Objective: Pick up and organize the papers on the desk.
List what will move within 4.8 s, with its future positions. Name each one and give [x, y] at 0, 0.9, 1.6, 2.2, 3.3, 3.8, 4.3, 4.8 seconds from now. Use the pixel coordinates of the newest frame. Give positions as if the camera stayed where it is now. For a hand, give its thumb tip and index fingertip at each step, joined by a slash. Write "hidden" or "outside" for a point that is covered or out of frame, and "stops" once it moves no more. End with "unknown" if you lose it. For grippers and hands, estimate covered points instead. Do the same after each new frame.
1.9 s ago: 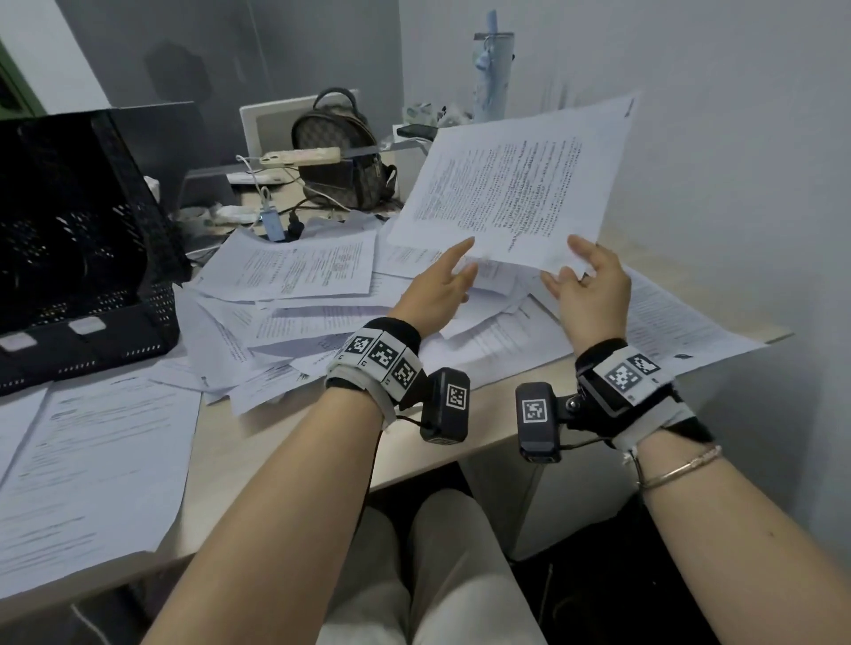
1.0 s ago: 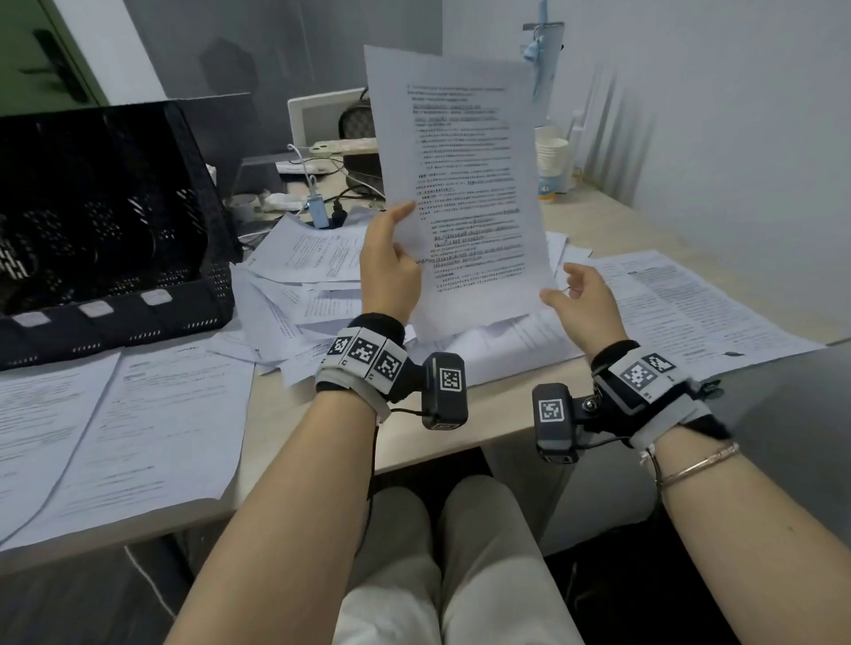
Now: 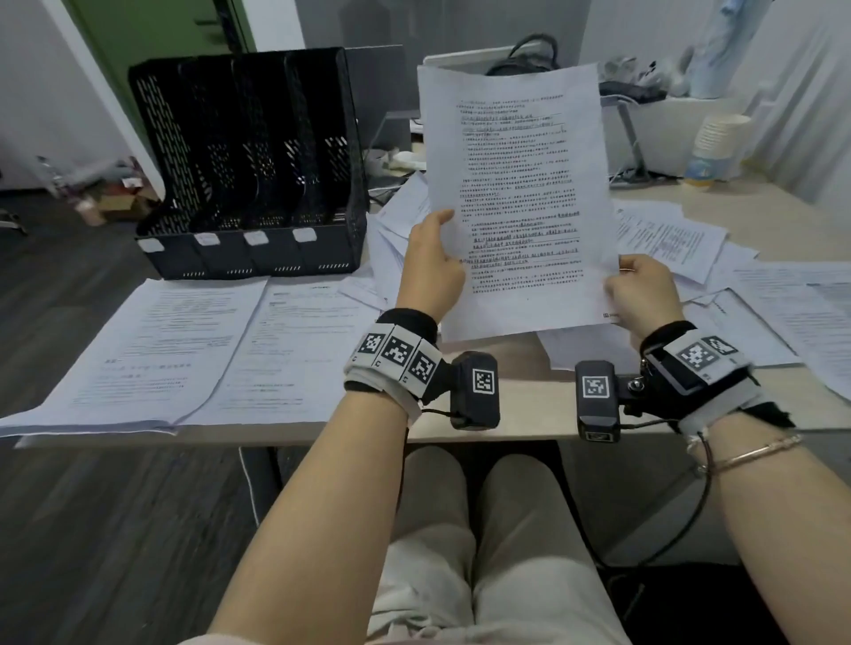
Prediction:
printed sheet with dense underlined text: [519, 199] [367, 193] [310, 205] [340, 163] [813, 192] [765, 254] [802, 318] [797, 318]
left hand: [444, 262]/[449, 212] [300, 288]/[294, 226] [246, 290]/[246, 242] [283, 251]/[286, 203] [734, 269]/[737, 218] [686, 298]/[690, 258] [722, 342]/[717, 313] [738, 321]/[692, 291]
right hand: [614, 289]/[593, 264] [474, 279]/[469, 247] [412, 274]/[402, 237] [455, 262]/[443, 238] [828, 309]/[816, 288] [820, 381]/[850, 359] outside [835, 322]/[835, 308]

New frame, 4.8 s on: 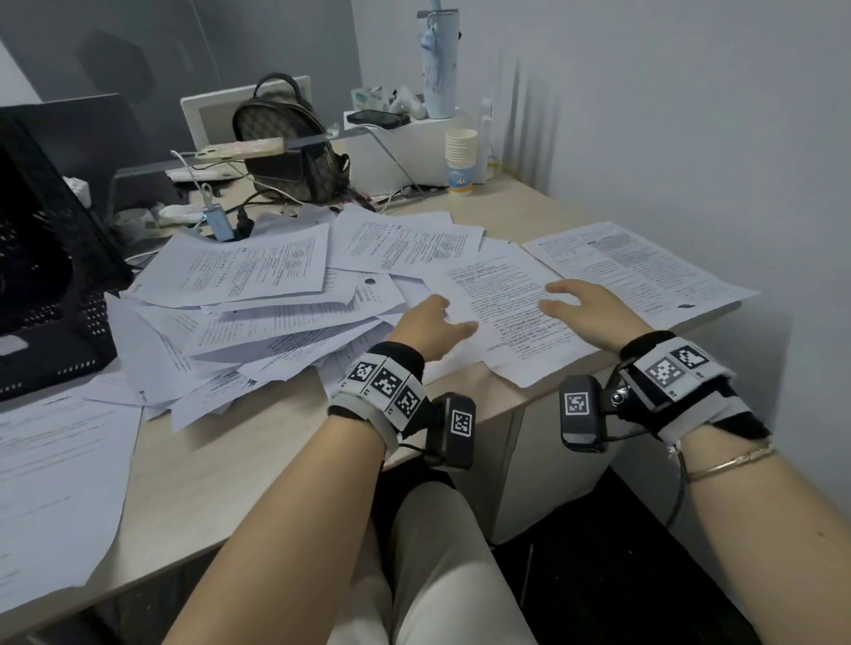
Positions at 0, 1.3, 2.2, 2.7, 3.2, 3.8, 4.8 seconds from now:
printed sheet with table and bold heading: [237, 266] [237, 266] [188, 252] [173, 180] [249, 244] [254, 221] [47, 274]
left hand: [475, 319]/[446, 298] [213, 298]/[200, 285] [189, 324]/[206, 277] [112, 264]/[152, 237] [123, 203]/[180, 197] [172, 256]/[68, 207] outside
right hand: [538, 301]/[543, 286] [288, 312]/[312, 307] [267, 302]/[263, 311] [250, 241]/[230, 232] [270, 186]/[265, 180] [364, 226]/[357, 237] [200, 300]/[191, 291]

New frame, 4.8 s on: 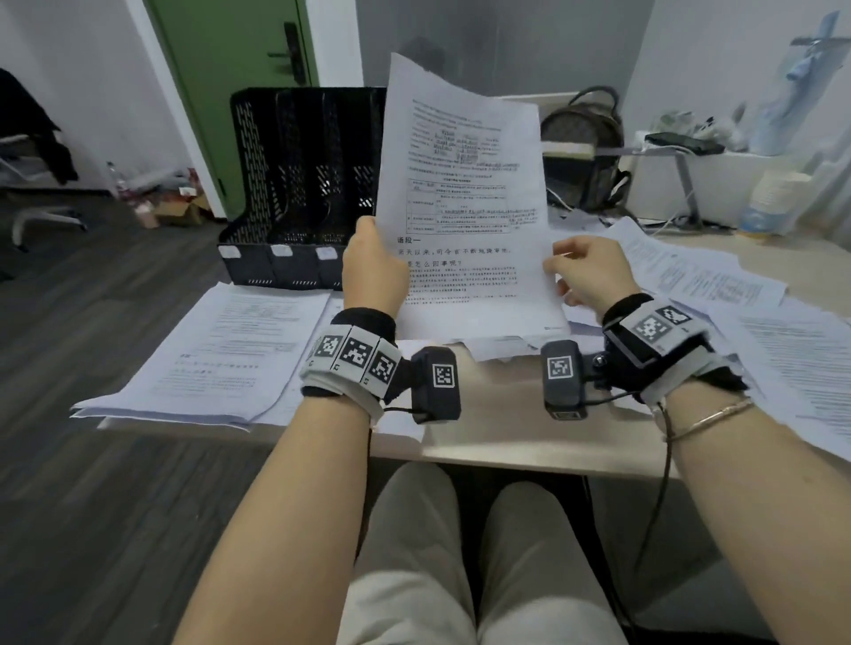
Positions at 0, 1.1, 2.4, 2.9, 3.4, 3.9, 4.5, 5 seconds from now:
printed sheet with table and bold heading: [465, 213] [249, 293] [227, 352] stops
printed sheet with dense underlined text: hidden hidden [539, 251] [560, 252] [563, 296] [560, 311] [504, 196] [513, 220]
left hand: [384, 251]/[388, 230] [143, 314]/[136, 279] [459, 257]/[457, 248] [510, 272]/[498, 254] [504, 247]/[513, 297] [488, 320]/[512, 314] [433, 281]/[450, 225] [441, 289]/[461, 241]
right hand: [549, 265]/[546, 256] [297, 345]/[303, 329] [534, 284]/[537, 288] [574, 294]/[577, 290] [567, 323]/[591, 357] [582, 335]/[590, 354] [573, 290]/[589, 256] [577, 290]/[565, 283]

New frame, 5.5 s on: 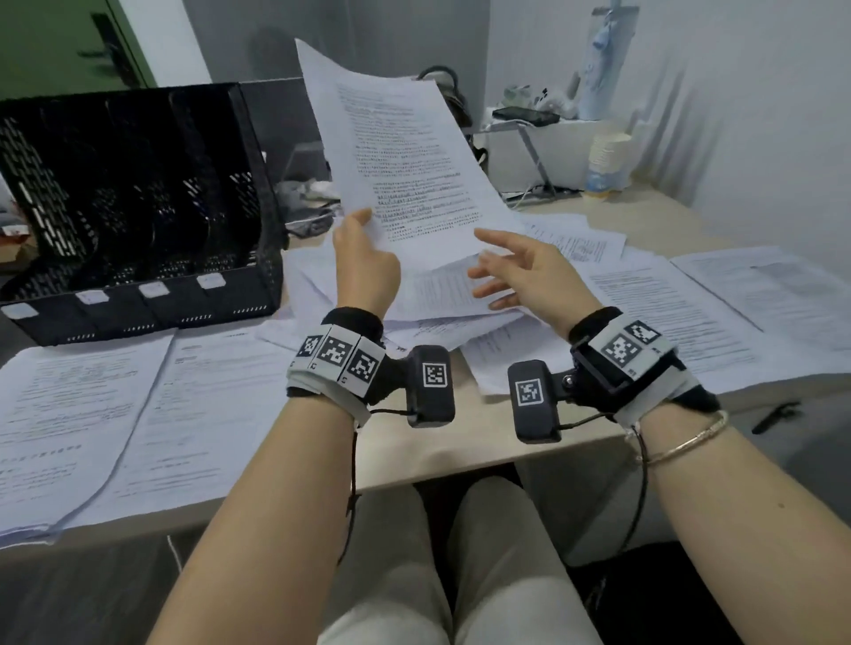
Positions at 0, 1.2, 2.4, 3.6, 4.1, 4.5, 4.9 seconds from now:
printed sheet with dense underlined text: [406, 166] [684, 313] [695, 317] stops
printed sheet with table and bold heading: [572, 242] [572, 242] [572, 242] [455, 248] [444, 259] [428, 174] [487, 173]
left hand: [372, 263]/[368, 213] [656, 351]/[650, 337] [434, 276]/[427, 264] [377, 202]/[369, 206] [369, 283]/[388, 263] [383, 249]/[374, 202] [449, 262]/[438, 211]
right hand: [480, 253]/[475, 228] [769, 364]/[748, 346] [494, 266]/[499, 268] [484, 298]/[485, 296] [494, 296]/[481, 290] [479, 253]/[480, 228] [516, 258]/[510, 254]

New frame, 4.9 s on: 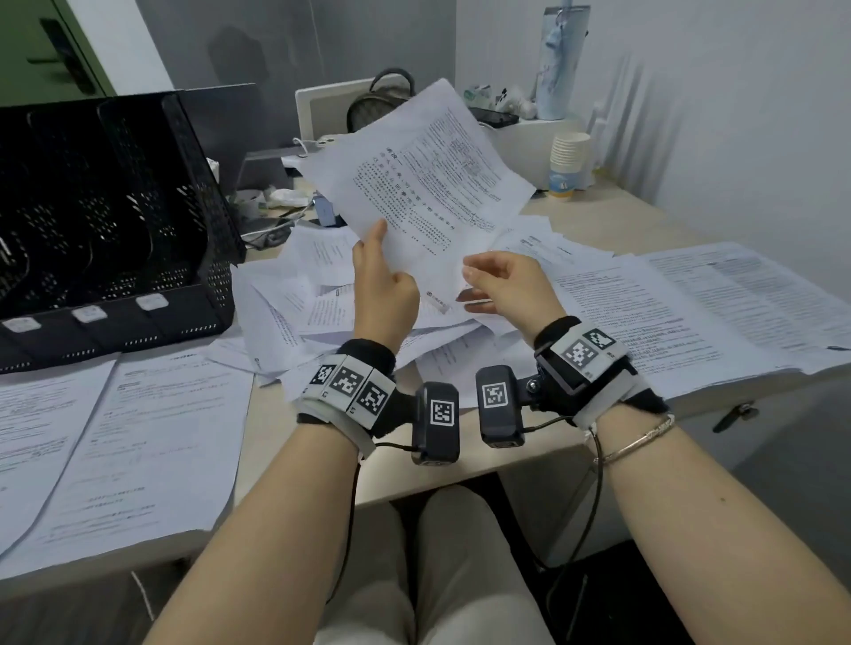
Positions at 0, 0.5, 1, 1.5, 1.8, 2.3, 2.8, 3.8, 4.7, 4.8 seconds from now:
printed sheet with table and bold heading: [419, 186] [492, 192] [476, 234] [436, 259] [365, 238] [162, 256] outside outside outside outside
left hand: [396, 275]/[383, 223] [420, 279]/[373, 236] [420, 276]/[408, 277] [380, 307]/[380, 297] [292, 315]/[294, 292] [44, 332]/[62, 304] outside outside [197, 300]/[204, 291] [217, 298]/[223, 290]
right hand: [465, 269]/[461, 264] [559, 285]/[527, 264] [571, 302]/[547, 267] [531, 321]/[531, 284] [467, 305]/[471, 271] [294, 304]/[274, 294] [126, 344]/[119, 292] [21, 478]/[32, 462] [320, 342]/[335, 343] [332, 354]/[353, 356]

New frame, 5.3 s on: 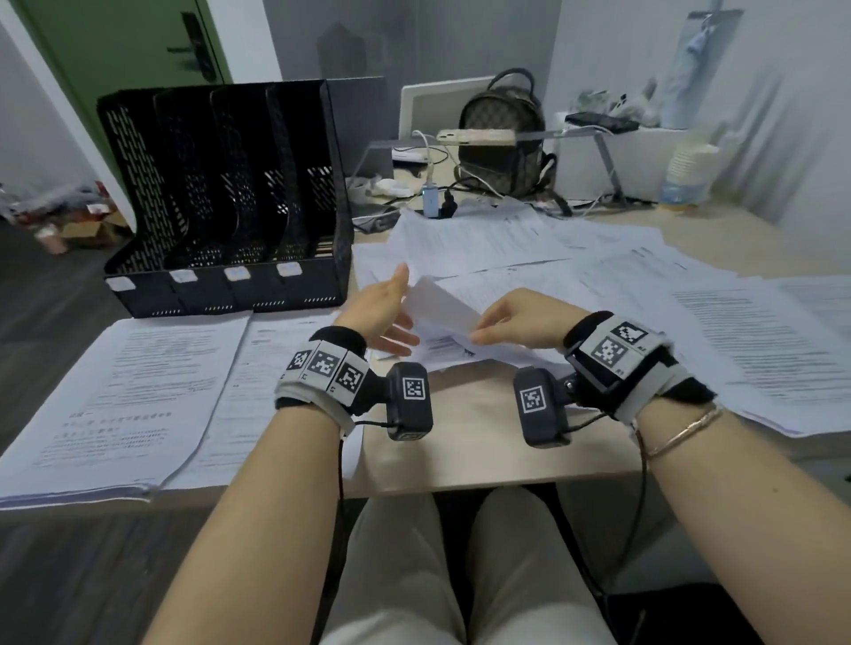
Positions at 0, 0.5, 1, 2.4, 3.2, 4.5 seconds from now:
two-column printed sheet with dark dot: [492, 299] [440, 236] [464, 183] [585, 202] outside outside
left hand: [412, 266]/[416, 294] [348, 301]/[375, 267] [339, 237]/[387, 201] [568, 261]/[571, 218] [825, 279]/[842, 241] [681, 301]/[658, 272]
right hand: [467, 337]/[473, 342] [489, 311]/[484, 296] [553, 235]/[569, 183] [759, 286]/[747, 272] outside outside

